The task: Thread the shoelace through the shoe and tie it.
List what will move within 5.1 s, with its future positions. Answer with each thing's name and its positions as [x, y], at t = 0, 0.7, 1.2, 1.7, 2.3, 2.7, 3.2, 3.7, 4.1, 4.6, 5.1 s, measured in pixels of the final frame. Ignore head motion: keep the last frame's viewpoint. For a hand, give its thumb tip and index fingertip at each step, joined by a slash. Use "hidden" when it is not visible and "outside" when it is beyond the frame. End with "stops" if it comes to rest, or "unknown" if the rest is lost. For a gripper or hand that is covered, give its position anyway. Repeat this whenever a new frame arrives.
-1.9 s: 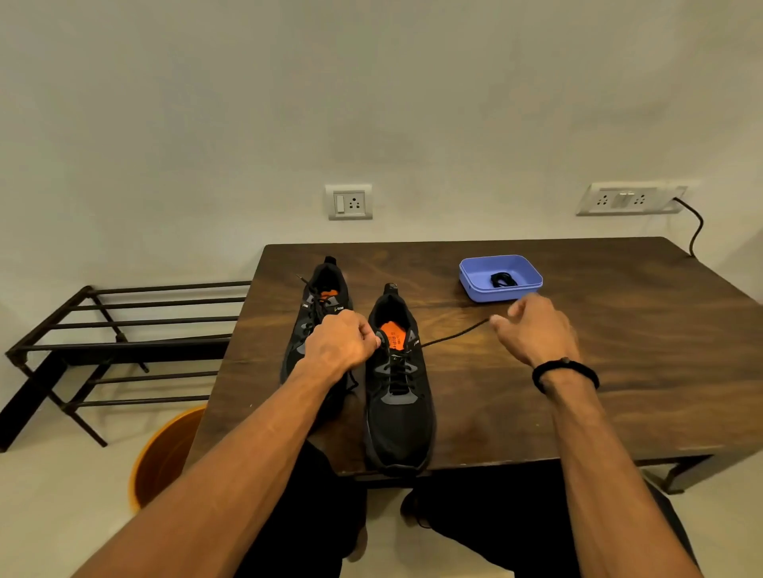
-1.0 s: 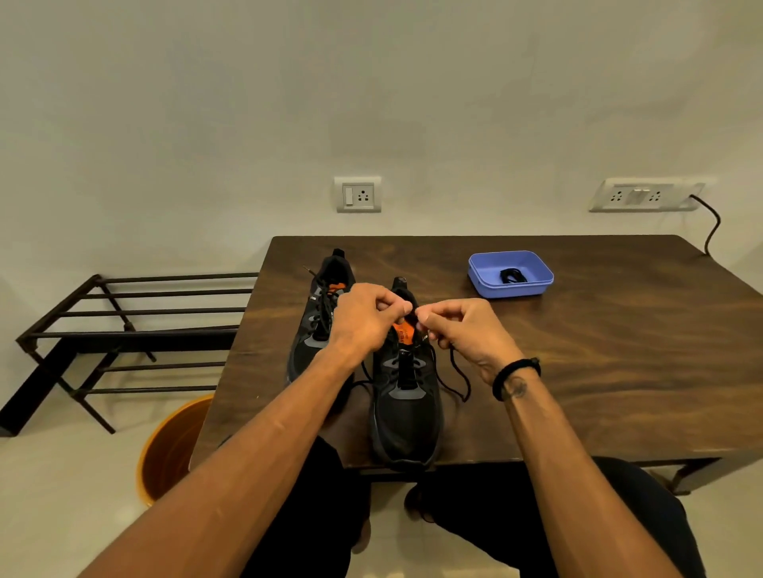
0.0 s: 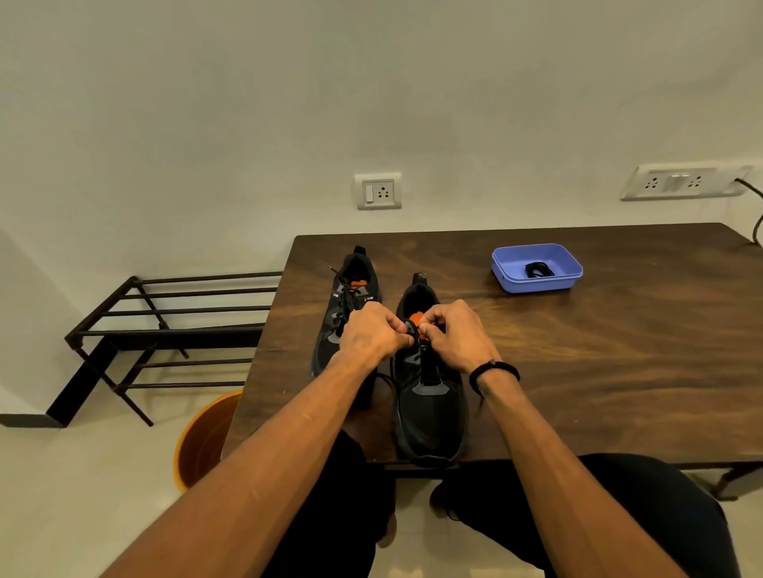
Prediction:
black sneaker with orange insert: [428, 377] [429, 376] [430, 376] [428, 374] [429, 376] [429, 376] [442, 371] stops
black shoelace: [421, 344] [422, 342] [421, 338] [428, 338] [410, 324] [426, 340] [423, 347] [431, 350] [432, 330] [440, 328] [442, 333]
left hand: [413, 339]/[408, 335] [411, 333]/[408, 337] [390, 298]/[385, 319] [413, 315]/[414, 315] [340, 273]/[337, 273] [414, 323]/[414, 329] [426, 352]/[403, 359] [433, 312]/[435, 302] [401, 308]/[398, 314] [437, 302]/[441, 304] [438, 322]/[442, 302]
right hand: [422, 326]/[418, 331] [416, 329]/[410, 339] [425, 336]/[429, 330] [431, 367]/[445, 333] [433, 371]/[443, 335] [432, 370]/[443, 333] [447, 366]/[449, 324] [432, 333]/[446, 311] [447, 286]/[445, 291] [457, 296]/[457, 296] [458, 307]/[451, 305]

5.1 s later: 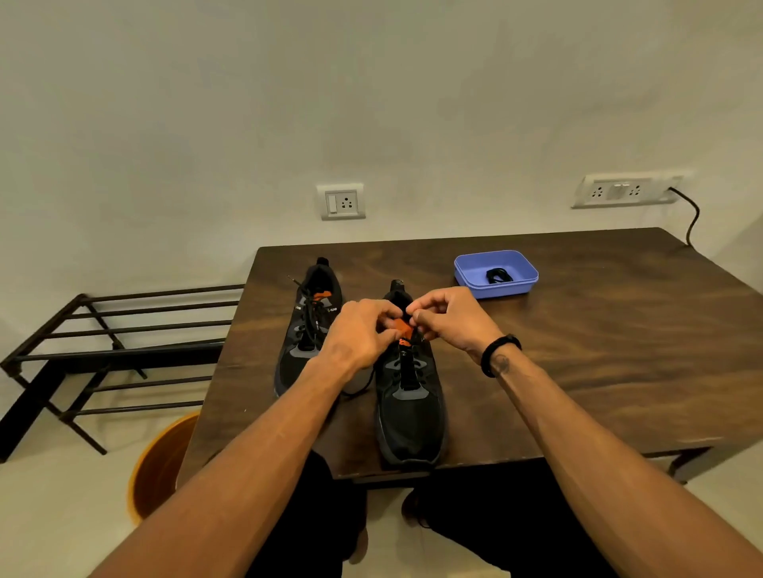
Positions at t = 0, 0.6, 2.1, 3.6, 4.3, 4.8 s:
left hand: [400, 332]/[404, 312] [377, 373]/[371, 352] [398, 314]/[399, 306] [398, 319]/[401, 323] [410, 331]/[409, 333] [411, 331]/[410, 334]
right hand: [419, 316]/[412, 314] [427, 322]/[419, 318] [415, 310]/[417, 306] [431, 344]/[409, 321] [424, 351]/[411, 331] [424, 352]/[411, 328]

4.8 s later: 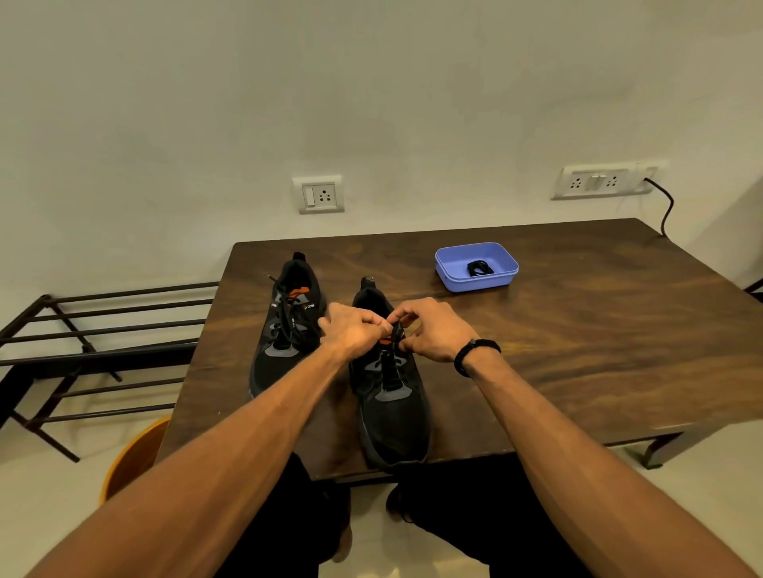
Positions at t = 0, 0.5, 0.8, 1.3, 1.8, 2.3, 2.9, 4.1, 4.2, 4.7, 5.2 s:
black shoelace: [392, 341] [393, 341] [396, 330] [393, 341] [393, 335] [388, 336] [386, 348] [382, 349] [382, 346] [398, 326] [387, 333]
left hand: [389, 327]/[388, 329] [382, 308]/[391, 330] [354, 333]/[364, 316] [361, 335]/[363, 326] [363, 337]/[365, 328] [342, 326]/[347, 333] [375, 302]/[388, 300] [379, 332]/[375, 335] [377, 333]/[376, 335] [368, 332]/[359, 331] [355, 266]/[379, 249]
right hand: [403, 347]/[389, 323] [412, 329]/[409, 337] [421, 279]/[418, 281] [409, 323]/[413, 333] [405, 313]/[422, 309] [438, 335]/[441, 343] [404, 328]/[398, 323] [395, 320]/[390, 325] [387, 321]/[386, 318] [449, 260]/[448, 260] [411, 270]/[405, 260]

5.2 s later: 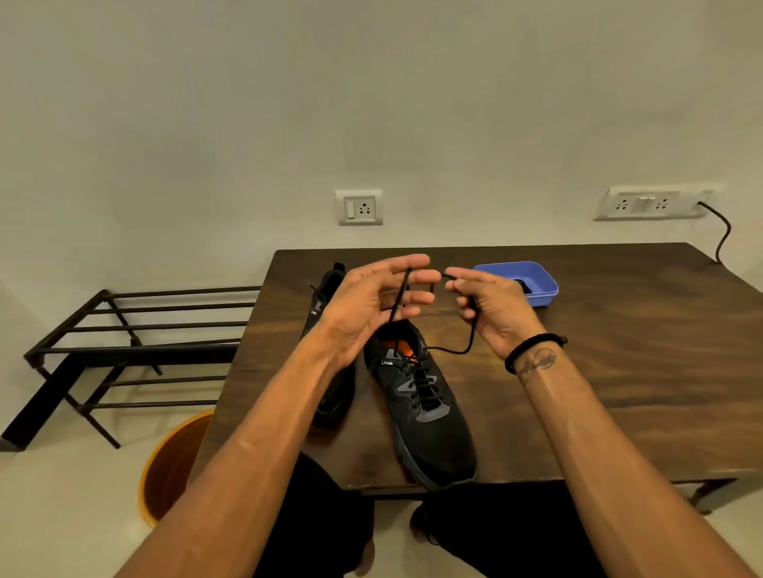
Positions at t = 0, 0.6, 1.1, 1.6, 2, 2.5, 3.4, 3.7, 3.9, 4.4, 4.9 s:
black shoelace: [428, 348] [430, 350] [425, 345] [429, 321] [416, 332] [402, 323] [418, 348] [418, 352] [416, 359] [424, 347] [423, 355]
left hand: [402, 281]/[425, 265] [388, 278]/[367, 286] [397, 282]/[401, 276] [401, 311]/[403, 304] [394, 297]/[400, 298] [392, 291]/[407, 295] [349, 303]/[349, 309] [368, 365]/[357, 357] [396, 366]/[385, 366] [411, 347]/[409, 348] [383, 360]/[388, 361]
right hand: [453, 287]/[447, 277] [458, 288]/[460, 291] [416, 316]/[407, 316] [427, 294]/[421, 283] [418, 317]/[410, 309] [405, 305]/[405, 296] [484, 281]/[480, 281] [481, 317]/[490, 298] [431, 360]/[430, 341] [445, 357]/[438, 355] [461, 355]/[460, 359]

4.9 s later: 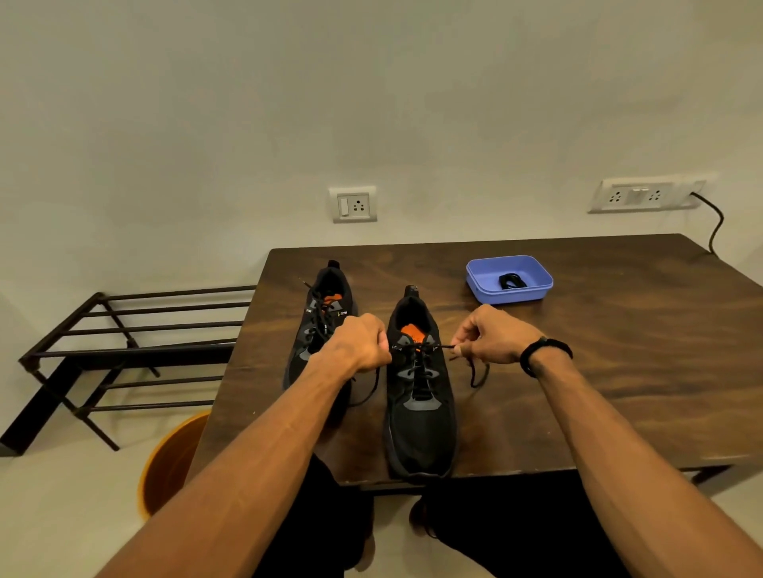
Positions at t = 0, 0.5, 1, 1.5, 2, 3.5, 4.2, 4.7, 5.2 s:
left hand: [378, 356]/[383, 357] [421, 322]/[424, 324] [416, 326]/[422, 325] [419, 329]/[419, 326] [415, 327]/[415, 327] [412, 329]/[415, 322] [404, 325]/[419, 331] [385, 335]/[394, 335] [375, 324]/[388, 326]
right hand: [456, 350]/[455, 353] [454, 337]/[448, 342] [435, 312]/[428, 313] [426, 332]/[420, 327] [428, 318]/[423, 309] [419, 336]/[418, 322] [419, 330]/[409, 318] [459, 367]/[468, 351] [463, 357]/[457, 354]

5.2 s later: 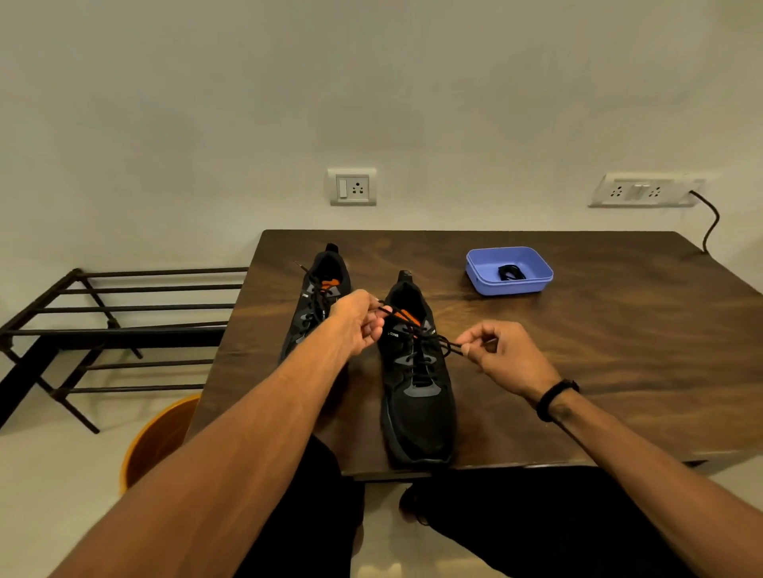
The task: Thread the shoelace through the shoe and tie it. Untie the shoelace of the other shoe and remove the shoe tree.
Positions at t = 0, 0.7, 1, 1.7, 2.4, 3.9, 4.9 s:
black sneaker with orange insert: [417, 375] [417, 375] [417, 375] [417, 375] [417, 375] [492, 365] [493, 359]
black sneaker with orange insert: [315, 319] [315, 319] [315, 319] [315, 319] [315, 319] [314, 331] [389, 389]
black shoelace: [421, 337] [418, 334] [415, 335] [416, 330] [411, 330] [477, 331] [494, 339]
left hand: [375, 311]/[389, 314] [389, 290]/[390, 301] [387, 299]/[386, 311] [387, 302]/[383, 315] [374, 297]/[368, 318] [339, 335]/[273, 304] [393, 390]/[357, 349]
right hand: [466, 348]/[460, 346] [439, 344]/[438, 345] [439, 339]/[442, 347] [460, 313]/[462, 325] [445, 304]/[449, 308] [458, 352]/[490, 316] [375, 341]/[380, 348]

